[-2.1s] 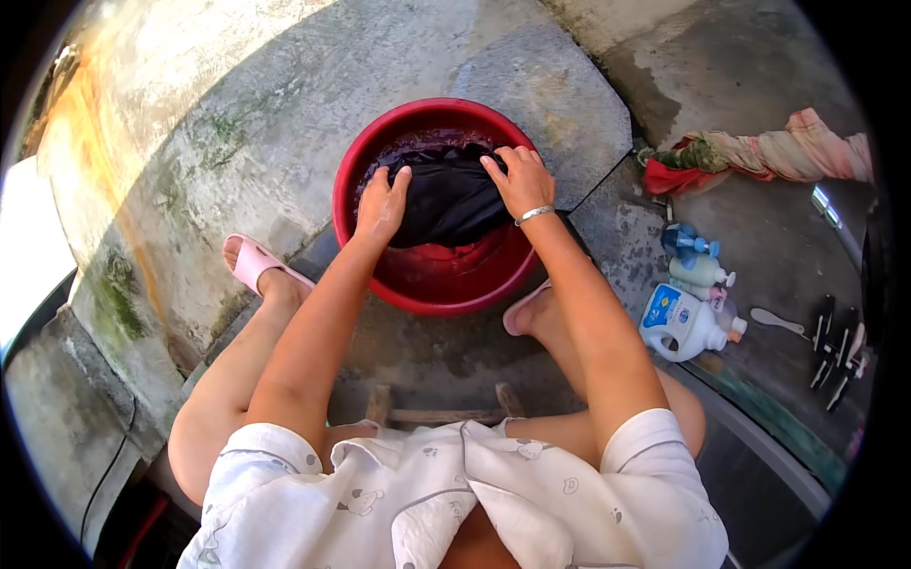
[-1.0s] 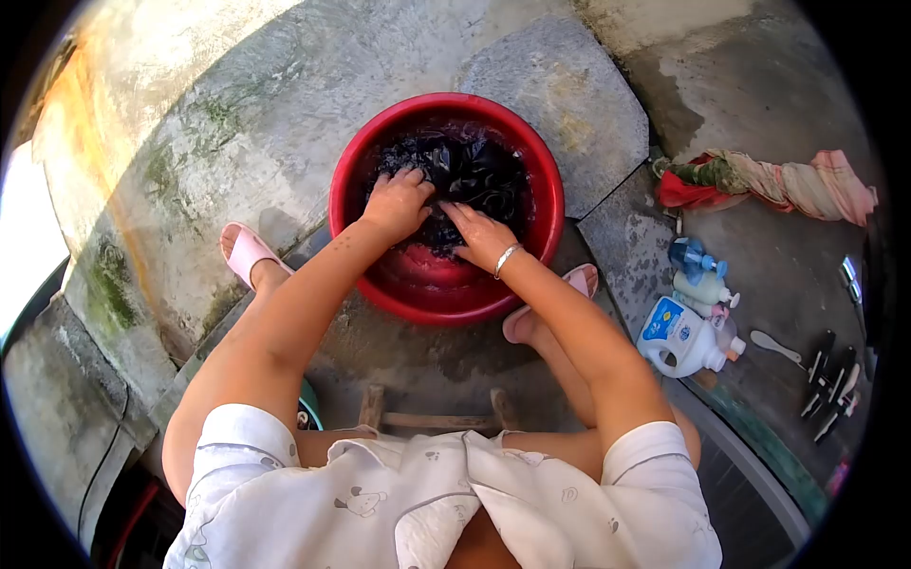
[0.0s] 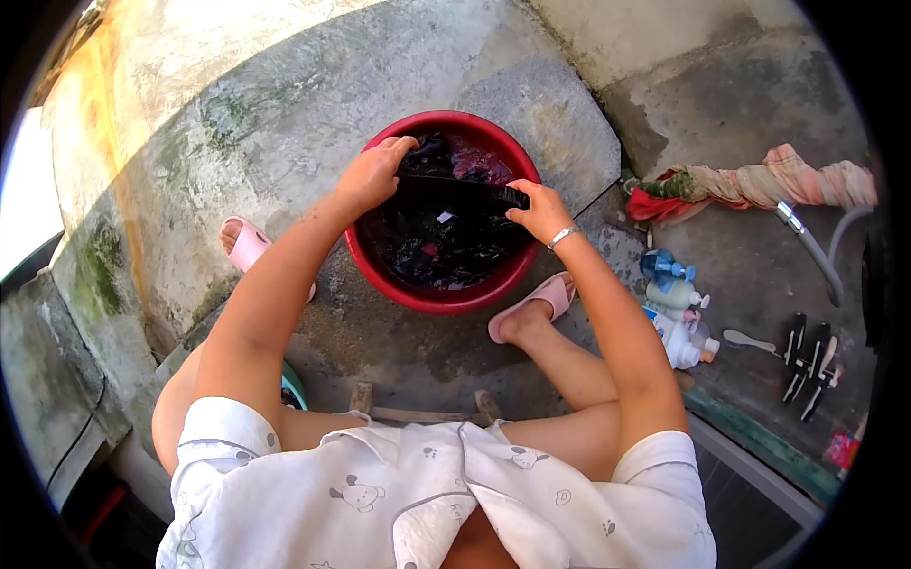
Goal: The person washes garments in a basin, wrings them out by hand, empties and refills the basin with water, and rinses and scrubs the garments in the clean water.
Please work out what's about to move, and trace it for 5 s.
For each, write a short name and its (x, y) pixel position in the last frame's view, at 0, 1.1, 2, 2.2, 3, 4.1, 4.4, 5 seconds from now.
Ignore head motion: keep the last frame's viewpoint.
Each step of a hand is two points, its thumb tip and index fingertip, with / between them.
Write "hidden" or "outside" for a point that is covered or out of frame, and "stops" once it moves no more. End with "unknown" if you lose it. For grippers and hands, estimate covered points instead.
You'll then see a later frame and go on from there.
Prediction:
black garment: (444, 220) (445, 208) (453, 199) (446, 207) (444, 207) (616, 239) (613, 273) (589, 249)
left hand: (390, 169)/(416, 145) (389, 205)/(409, 183) (383, 159)/(389, 147) (428, 153)/(421, 141) (402, 179)/(408, 166) (551, 262)/(524, 89) (535, 113)/(523, 146) (663, 146)/(668, 116)
right hand: (507, 214)/(509, 187) (485, 204)/(488, 190) (541, 188)/(544, 173) (499, 177)/(506, 161) (493, 180)/(494, 172) unknown

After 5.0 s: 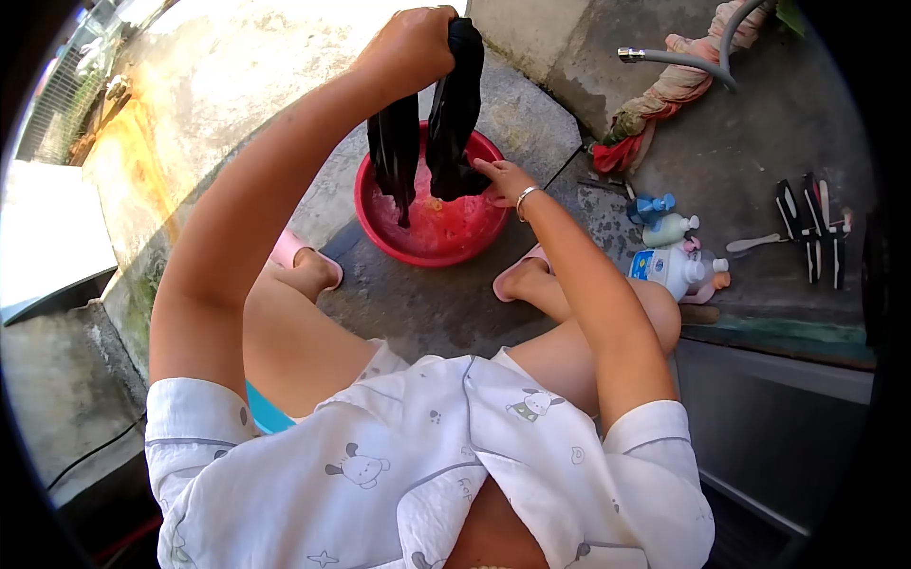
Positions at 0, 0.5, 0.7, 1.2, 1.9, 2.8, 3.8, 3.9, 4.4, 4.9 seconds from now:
black garment: (444, 107) (406, 170) (415, 164) (427, 108) (415, 165) (414, 170) (470, 189) (472, 194) stops
left hand: (441, 45)/(443, 35) (429, 115)/(439, 45) (442, 70)/outside (330, 56)/(306, 30) (378, 143)/(427, 135) (404, 155)/(400, 153) (453, 157)/(471, 162) (460, 162)/(480, 166) (450, 158)/(453, 144) (469, 155)/(470, 139)
right hand: (474, 170)/(486, 163) (422, 144)/(450, 39) (401, 162)/(398, 113) (447, 111)/(461, 93) (409, 157)/(406, 126) (436, 193)/(443, 153) (445, 128)/(445, 123) (434, 136)/(429, 122) (426, 148)/(436, 145) (446, 103)/(447, 109)

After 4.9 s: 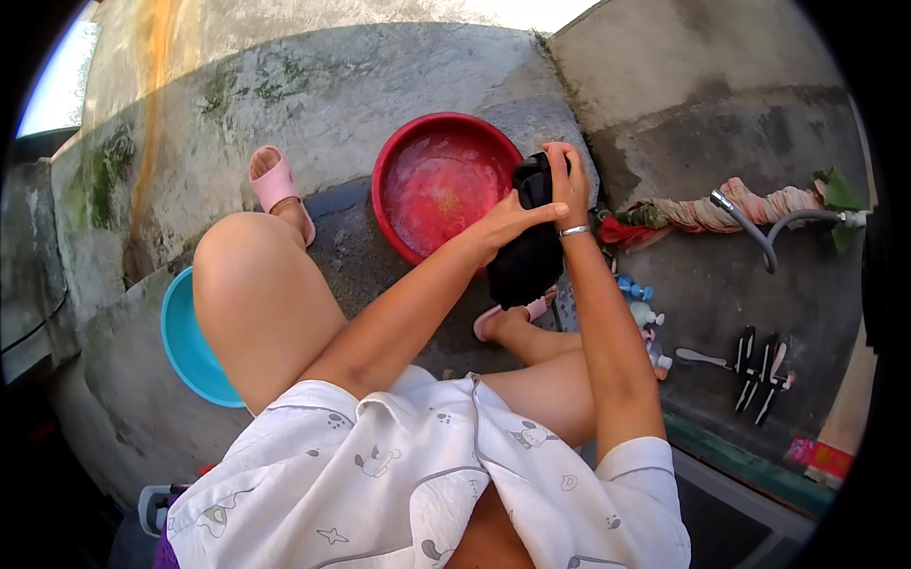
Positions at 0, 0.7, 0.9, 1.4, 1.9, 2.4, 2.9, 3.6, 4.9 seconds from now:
black garment: (528, 242) (557, 143) (569, 151) (553, 127) (167, 121) (196, 314) (214, 330) (214, 330) hidden
brown patterned garment: hidden hidden hidden hidden (247, 371) (247, 371) (235, 353) (177, 226) (457, 199)
left hand: (562, 211)/(554, 185) (588, 117)/(574, 104) (606, 137)/(593, 121) (558, 65)/(549, 71) (92, 53)/(105, 54) (213, 332)/(186, 310) (261, 343)/(246, 335) (183, 73)/(189, 51) (427, 140)/(421, 134)
right hand: (556, 142)/(544, 141) (600, 145)/(559, 129) (585, 134)/(564, 127) (622, 131)/(575, 131) (547, 137)/(539, 132) (509, 165)/(505, 161) (499, 183)/(493, 184) (514, 159)/(485, 149) (489, 207)/(490, 193)

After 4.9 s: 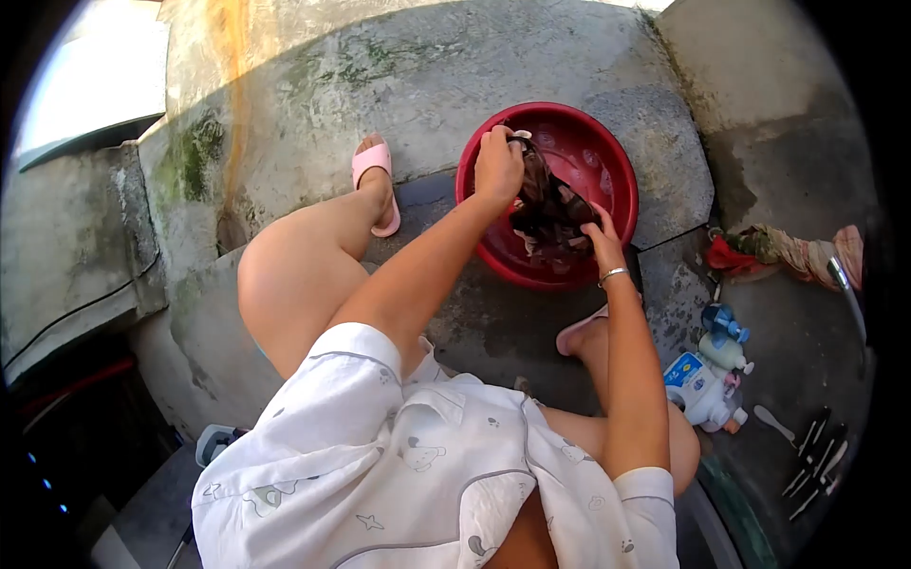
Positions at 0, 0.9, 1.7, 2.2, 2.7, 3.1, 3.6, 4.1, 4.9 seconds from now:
brown patterned garment: (548, 206) (541, 190) (564, 199) (563, 189) (584, 209) (558, 209) (547, 198) (544, 203) (565, 200)
left hand: (515, 138)/(508, 130) (534, 195)/(536, 174) (546, 184)/(557, 191) (519, 139)/(518, 146) (521, 97)/(519, 122) (533, 154)/(510, 142) (518, 223)/(539, 176) (516, 173)/(521, 158) (549, 153)/(545, 133)
right hand: (584, 218)/(589, 200) (557, 200)/(566, 177) (535, 160)/(546, 170) (621, 187)/(627, 204) (664, 183)/(660, 209) (612, 206)/(617, 201) (543, 236)/(550, 192) (561, 196)/(564, 190) (606, 197)/(615, 184)

